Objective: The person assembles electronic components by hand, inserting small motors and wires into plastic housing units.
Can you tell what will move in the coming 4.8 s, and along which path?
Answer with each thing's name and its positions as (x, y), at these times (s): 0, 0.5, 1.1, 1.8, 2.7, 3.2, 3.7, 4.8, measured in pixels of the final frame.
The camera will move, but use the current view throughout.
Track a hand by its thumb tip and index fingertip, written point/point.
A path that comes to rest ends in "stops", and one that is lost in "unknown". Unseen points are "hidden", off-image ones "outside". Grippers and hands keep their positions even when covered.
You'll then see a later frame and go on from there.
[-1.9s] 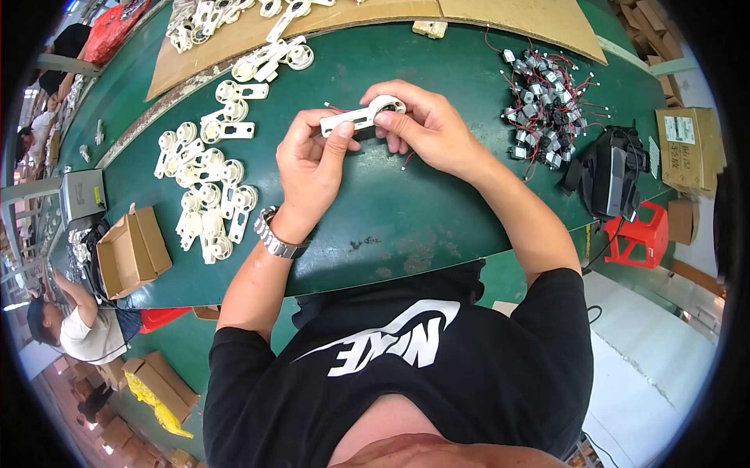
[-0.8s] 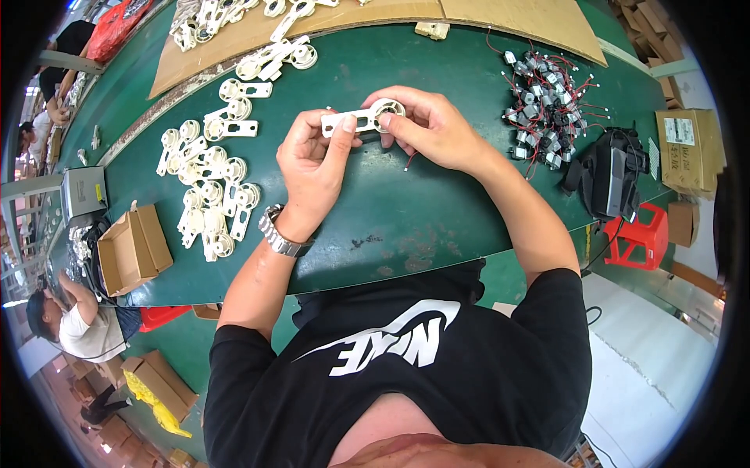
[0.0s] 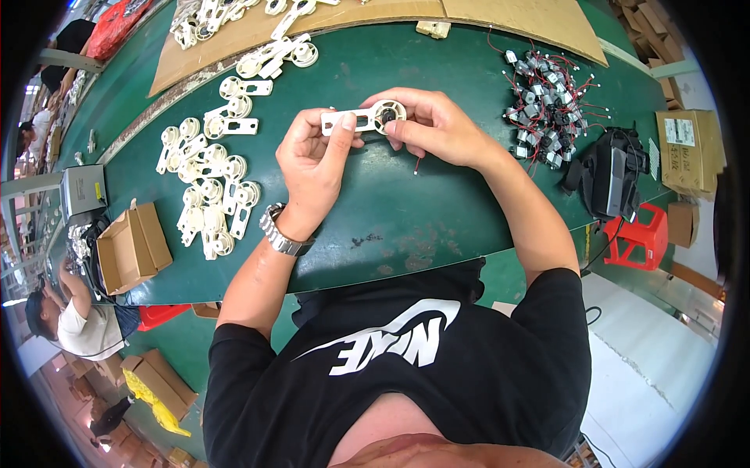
white plastic housing: (364, 118) (368, 97) hidden hidden hidden hidden hidden hidden
white plastic housing: hidden hidden (297, 53) (348, 87) (350, 86) (347, 88) (364, 102) (365, 104)
white plastic housing: hidden hidden hidden (335, 124) (378, 178) stops
small motor with wires: (388, 116) (404, 115) (415, 120) (428, 126) (426, 95) (405, 83) (383, 97) (375, 101)
left hand: (349, 123)/(342, 116) (327, 103)/(328, 94) (338, 102)/(332, 91) (355, 106)/(316, 83) (346, 104)/(337, 85) (338, 105)/(334, 83) (353, 118)/(353, 95) (352, 120)/(350, 98)
right hand: (381, 126)/(363, 112) (387, 106)/(375, 88) (315, 67)/(325, 33) (330, 62)/(381, 75) (430, 108)/(420, 92) (401, 93)/(402, 76) (389, 103)/(386, 87) (387, 108)/(380, 92)

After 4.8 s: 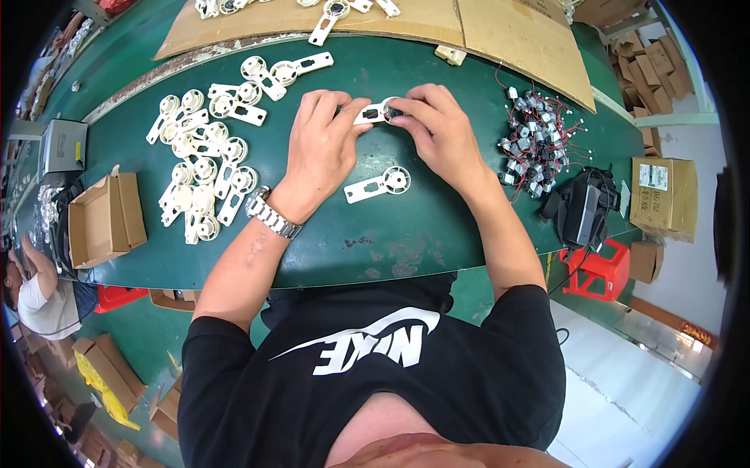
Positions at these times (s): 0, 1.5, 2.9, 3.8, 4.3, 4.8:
white plastic housing: (300, 68) (300, 68) (326, 104) (352, 87) (348, 90) (349, 94)
small motor with wires: hidden hidden hidden (504, 88) (414, 86) (416, 93)
left hand: (362, 125)/(367, 103) (365, 127)/(373, 105) (322, 110)/(330, 94) (348, 91)/(345, 79) (340, 94)/(339, 82) (340, 95)/(339, 97)
right hand: (398, 120)/(396, 104) (391, 123)/(386, 110) (465, 104)/(461, 80) (498, 92)/(505, 83) (417, 96)/(418, 75) (409, 105)/(416, 85)

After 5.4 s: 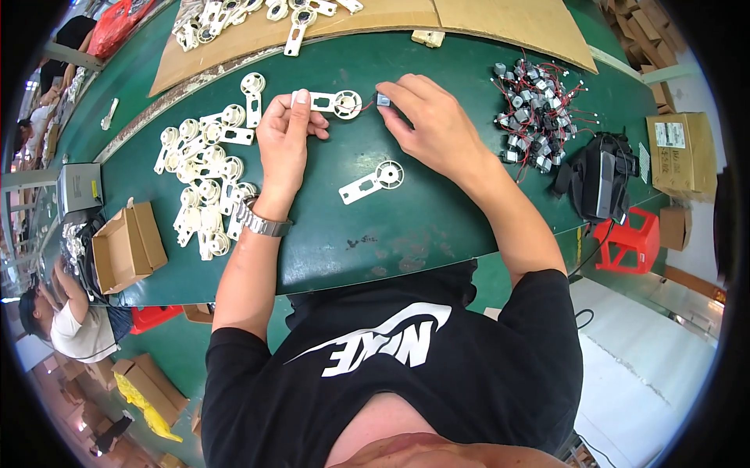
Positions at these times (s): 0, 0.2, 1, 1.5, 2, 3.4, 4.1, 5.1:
white plastic housing: (371, 183) (371, 183) (371, 183) (371, 183) (371, 183) (371, 183) (371, 183) (352, 100)
white plastic housing: (328, 103) (331, 104) (341, 108) (342, 105) (349, 106) (351, 107) (363, 111) hidden
small motor with wires: (383, 99) (380, 101) (362, 115) (365, 107) (372, 103) (373, 105) (384, 106) hidden
left hand: (301, 93)/(312, 108) (307, 97)/(316, 106) (329, 107)/(331, 111) (326, 106)/(331, 108) (331, 112)/(335, 110) (331, 110)/(337, 112) (347, 118)/(348, 115) (351, 123)/(342, 96)
right hand: (385, 110)/(384, 94) (382, 114)/(380, 97) (370, 126)/(364, 110) (370, 120)/(369, 101) (369, 110)/(355, 88) (367, 111)/(356, 99) (370, 103)/(361, 98) (491, 31)/(486, 27)

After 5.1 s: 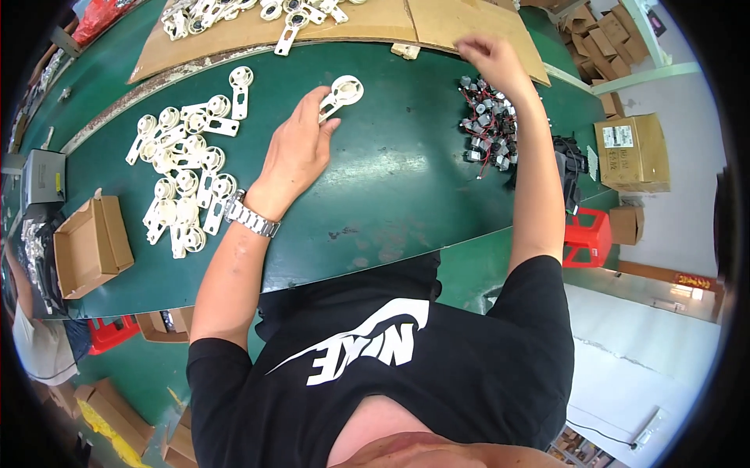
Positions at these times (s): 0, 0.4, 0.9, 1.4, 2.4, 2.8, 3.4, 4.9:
white plastic housing: (336, 99) (329, 96) (322, 98) (329, 103) (337, 112) (336, 112) (340, 118) (351, 39)
small motor with wires: hidden (459, 80) (371, 81) (365, 83) (347, 110) (345, 110) (352, 118) (371, 41)
left hand: (331, 122)/(326, 96) (326, 112)/(320, 91) (319, 111)/(316, 92) (322, 116)/(321, 97) (330, 124)/(329, 104) (328, 123)/(328, 105) (330, 131)/(338, 109) (261, 101)/(229, 102)
right hand: (458, 47)/(453, 44) (456, 82)/(465, 73) (369, 92)/(366, 74) (362, 92)/(361, 77) (354, 119)/(349, 102) (346, 119)/(346, 103) (346, 119)/(334, 111) (365, 35)/(367, 48)

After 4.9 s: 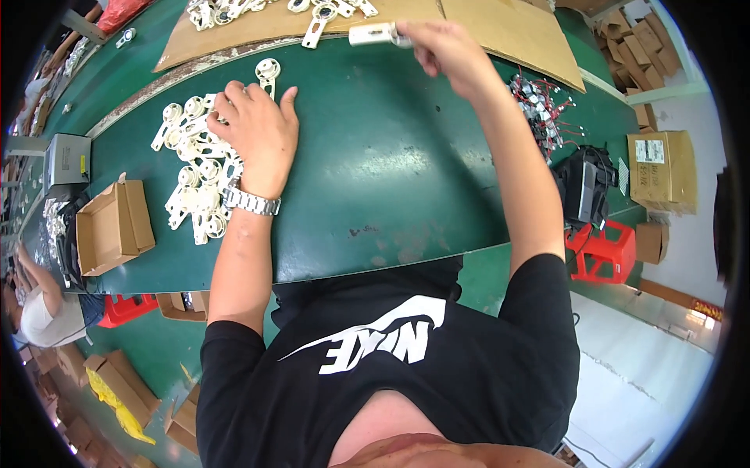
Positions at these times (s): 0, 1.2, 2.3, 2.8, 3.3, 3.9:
white plastic housing: (267, 80) (342, 90) (353, 95) (365, 105) (357, 100) (362, 106)
small motor with wires: hidden (465, 116) (385, 89) (396, 78) (382, 93) (372, 106)
left hand: (290, 92)/(257, 92) (341, 103)/(333, 86) (343, 109)/(343, 92) (351, 116)/(354, 98) stops
right hand: (396, 30)/(398, 43) (456, 125)/(474, 109) (382, 96)/(375, 79) (394, 90)/(392, 72) (387, 102)/(383, 86) (373, 117)/(370, 101)

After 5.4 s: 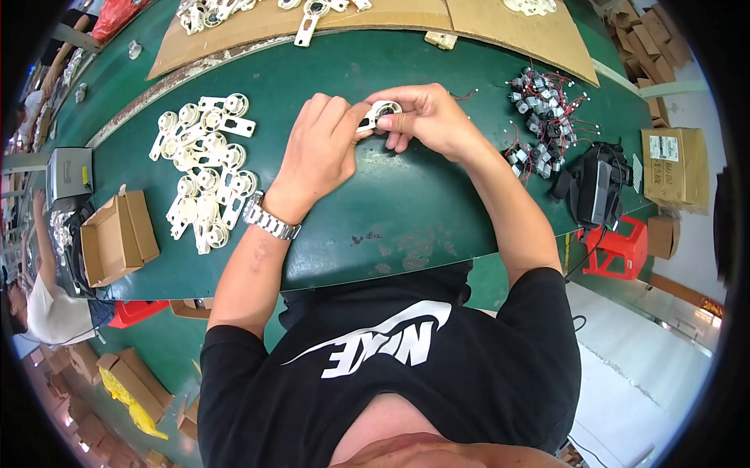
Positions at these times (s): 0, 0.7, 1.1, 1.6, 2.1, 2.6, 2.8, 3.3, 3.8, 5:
white plastic housing: (375, 118) (368, 113) (368, 111) (372, 109) (392, 13) hidden hidden hidden hidden hidden
white plastic housing: (225, 104) (225, 104) (225, 104) (225, 104) (228, 104) (269, 68) (318, 77) (308, 76) (313, 88) (337, 89)
small motor with wires: (386, 115) (380, 109) (380, 107) (384, 103) (412, 3) hidden hidden hidden hidden hidden
small motor with wires: hidden hidden hidden hidden (448, 97) (448, 97) (450, 97) (469, 75) (446, 78) (400, 85)
left hand: (354, 130)/(368, 108) (356, 123)/(364, 104) (357, 122)/(360, 105) (363, 123)/(363, 96) (265, 94)/(230, 104) (299, 74)/(271, 70) (311, 73)/(309, 68) (317, 89)/(323, 69) (300, 76)/(329, 73) (322, 89)/(336, 78)
right hand: (377, 121)/(365, 105) (372, 108)/(361, 103) (372, 110)/(363, 104) (377, 113)/(368, 98) outside/(412, 6) (461, 89)/(434, 73) (464, 102)/(444, 87) (465, 87)/(466, 70) (440, 95)/(422, 77) (384, 86)/(389, 80)

